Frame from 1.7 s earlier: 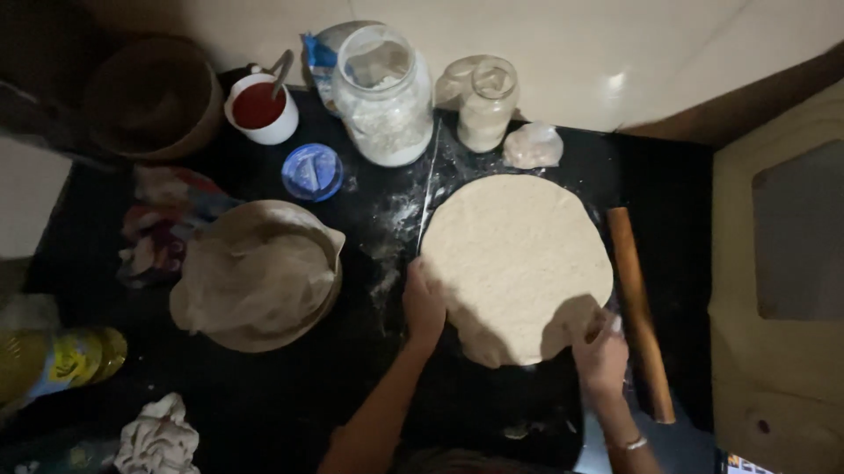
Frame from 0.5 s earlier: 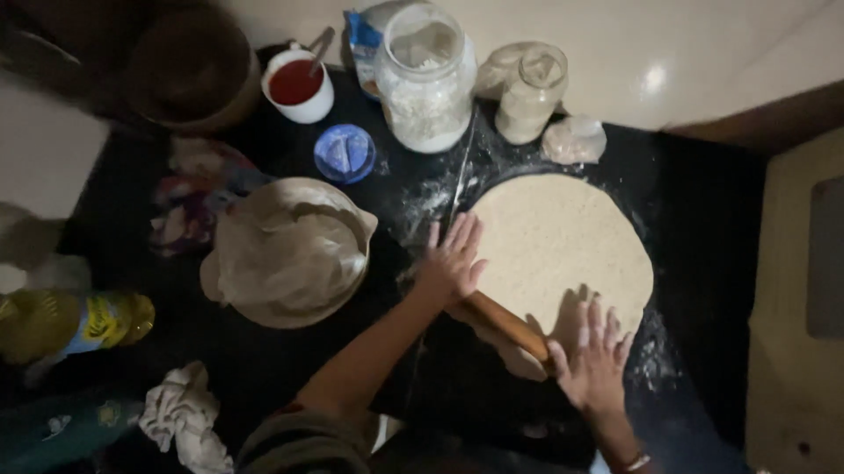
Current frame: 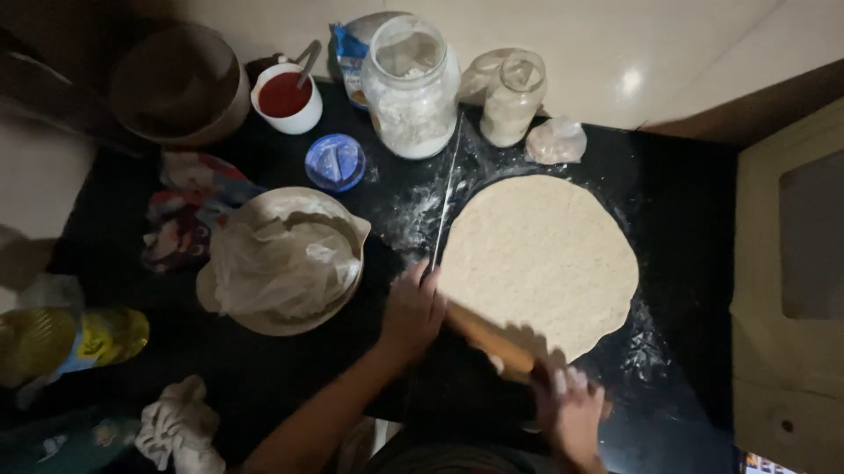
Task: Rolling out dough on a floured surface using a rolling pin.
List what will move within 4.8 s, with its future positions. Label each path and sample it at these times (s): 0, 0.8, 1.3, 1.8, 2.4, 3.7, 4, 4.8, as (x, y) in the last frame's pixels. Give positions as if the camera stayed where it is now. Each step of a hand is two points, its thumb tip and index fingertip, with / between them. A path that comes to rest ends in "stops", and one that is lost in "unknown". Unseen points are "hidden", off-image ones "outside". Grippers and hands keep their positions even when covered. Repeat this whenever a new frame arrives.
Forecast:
wooden rolling pin: (496, 345) (498, 330) (542, 293) (593, 245) (571, 266) (696, 291) stops
flat round sheet of dough: (538, 270) (539, 287) (540, 281) (555, 283) (562, 278) (540, 280) (533, 311) (543, 322)
left hand: (442, 291)/(440, 268) (455, 302)/(457, 269) (473, 273)/(478, 248) (577, 181)/(564, 164) (531, 254)/(528, 218) (462, 304)/(449, 304) (476, 382)/(469, 375) (490, 323)/(466, 287)
right hand: (542, 385)/(550, 364) (527, 403)/(557, 350) (592, 365)/(606, 330) (671, 232)/(705, 223) (604, 307)/(637, 279) (619, 241)/(626, 236) (585, 216)/(597, 210) (635, 363)/(644, 359)

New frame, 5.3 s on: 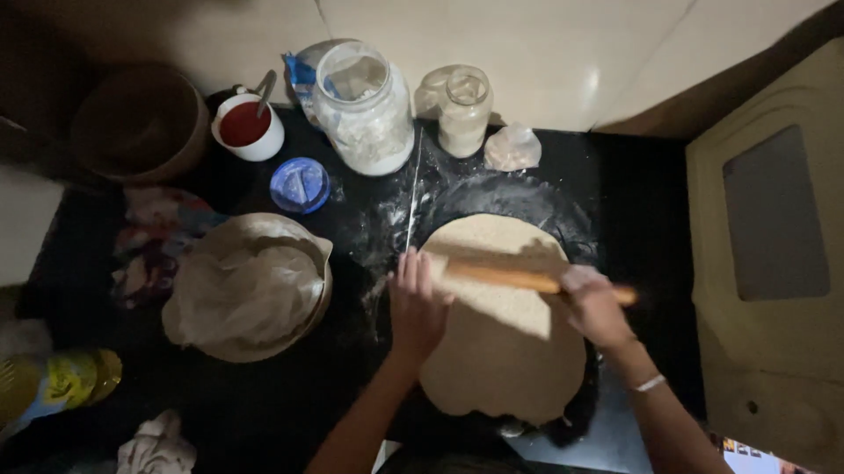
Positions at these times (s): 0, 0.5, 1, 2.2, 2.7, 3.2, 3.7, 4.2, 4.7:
wooden rolling pin: (521, 279) (503, 256) (514, 197) (513, 232) (530, 199) (530, 317) (604, 331) (610, 335) (551, 330)
flat round sheet of dough: (501, 319) (499, 309) (497, 292) (498, 320) (494, 306) (495, 309) (519, 312) (513, 308) (494, 320)
left hand: (456, 299)/(426, 259) (454, 247)/(429, 217) (447, 136)/(437, 154) (431, 222)/(426, 203) (437, 172)/(435, 170) (528, 211)/(515, 213) (654, 215)/(634, 201) (651, 238)/(637, 223) (528, 311)/(514, 269)
right hand: (554, 295)/(557, 285) (557, 251)/(577, 221) (572, 139)/(579, 143) (589, 246)/(599, 229) (634, 211)/(619, 224) (550, 397)/(570, 394) (609, 393)/(642, 372) (585, 388)/(618, 379) (598, 381)/(596, 352)

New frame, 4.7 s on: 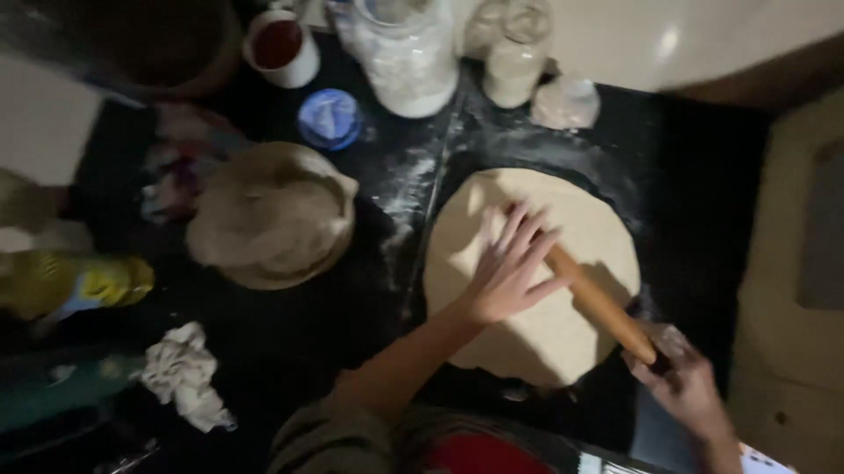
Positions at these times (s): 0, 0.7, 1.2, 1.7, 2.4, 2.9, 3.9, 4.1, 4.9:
wooden rolling pin: (591, 295) (450, 287) (417, 257) (395, 245) (509, 326) (508, 382) (518, 330) (526, 258) (551, 223)
flat round sheet of dough: (531, 276) (495, 268) (472, 258) (492, 265) (508, 272) (512, 280) (514, 284) (506, 271) (528, 238)
left hand: (572, 271)/(561, 225) (414, 329)/(383, 304) (378, 296)/(355, 278) (384, 285)/(361, 287) (478, 308)/(463, 278) (462, 345)/(456, 302) (463, 329)/(455, 280) (480, 220)/(465, 172) (508, 181)/(492, 133)
right hand: (630, 354)/(633, 325) (472, 261)/(459, 214) (432, 197)/(432, 169) (388, 150)/(400, 159) (573, 325)/(585, 329) (541, 394)/(563, 344) (558, 357)/(589, 319) (586, 244)/(623, 208) (612, 216)/(646, 181)

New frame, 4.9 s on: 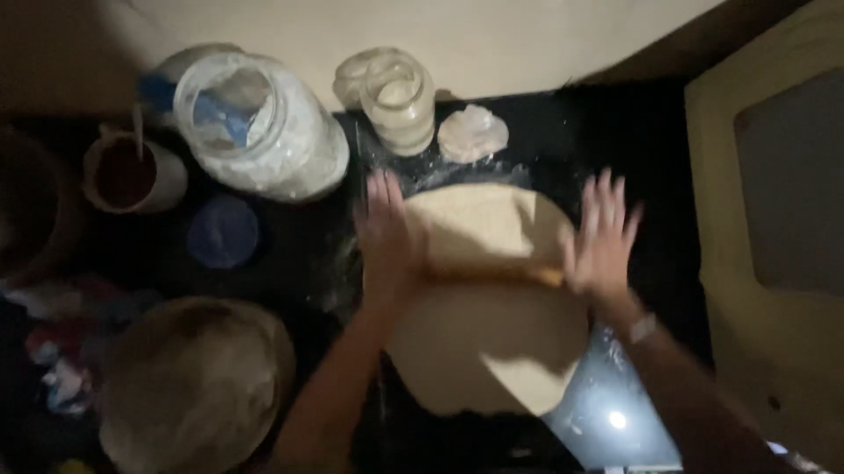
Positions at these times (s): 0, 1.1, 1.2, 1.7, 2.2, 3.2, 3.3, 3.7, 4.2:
wooden rolling pin: (496, 275) (499, 367) (506, 400) (523, 414) (539, 387) (503, 432) (507, 457) (498, 425) (499, 319)
flat round sheet of dough: (477, 299) (490, 334) (490, 339) (489, 332) (487, 341) (490, 365) (486, 364) (486, 345) (490, 323)
left hand: (439, 243)/(405, 200) (457, 341)/(427, 295) (446, 404)/(428, 364) (450, 438)/(459, 409) (509, 462)/(483, 412) (436, 420)/(433, 386) outside/(428, 458) (404, 462)/(421, 439) (447, 325)/(418, 285)
right hand: (554, 246)/(576, 203) (543, 361)/(559, 304) (544, 427)/(563, 370) (596, 447)/(592, 421) (530, 342)/(532, 291) (536, 433)/(528, 392) outside/(529, 447) (574, 452)/(563, 425) (553, 313)/(577, 272)

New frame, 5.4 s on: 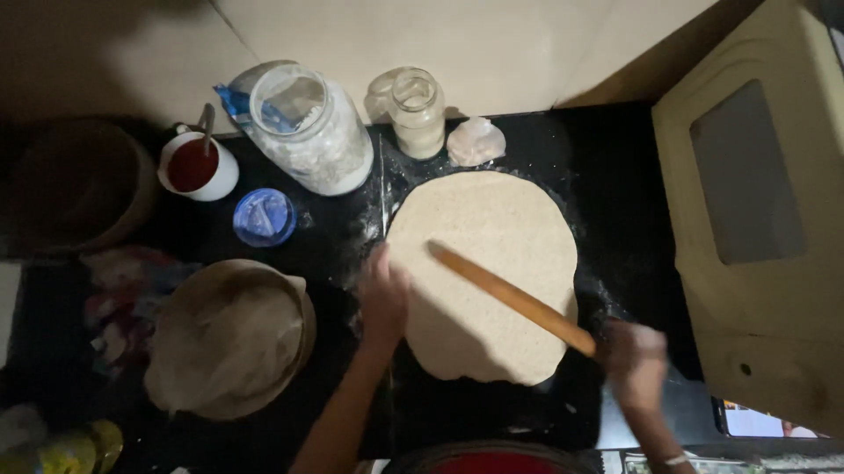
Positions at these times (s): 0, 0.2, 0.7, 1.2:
wooden rolling pin: (527, 305) (535, 292) (632, 264) (619, 239)
left hand: (400, 271)/(386, 247) (420, 234)/(402, 210) (439, 203)/(425, 201) (451, 223)/(444, 216)
right hand: (620, 331)/(609, 327) (582, 342)/(609, 311) (627, 302)/(655, 288) (509, 208)/(517, 190)

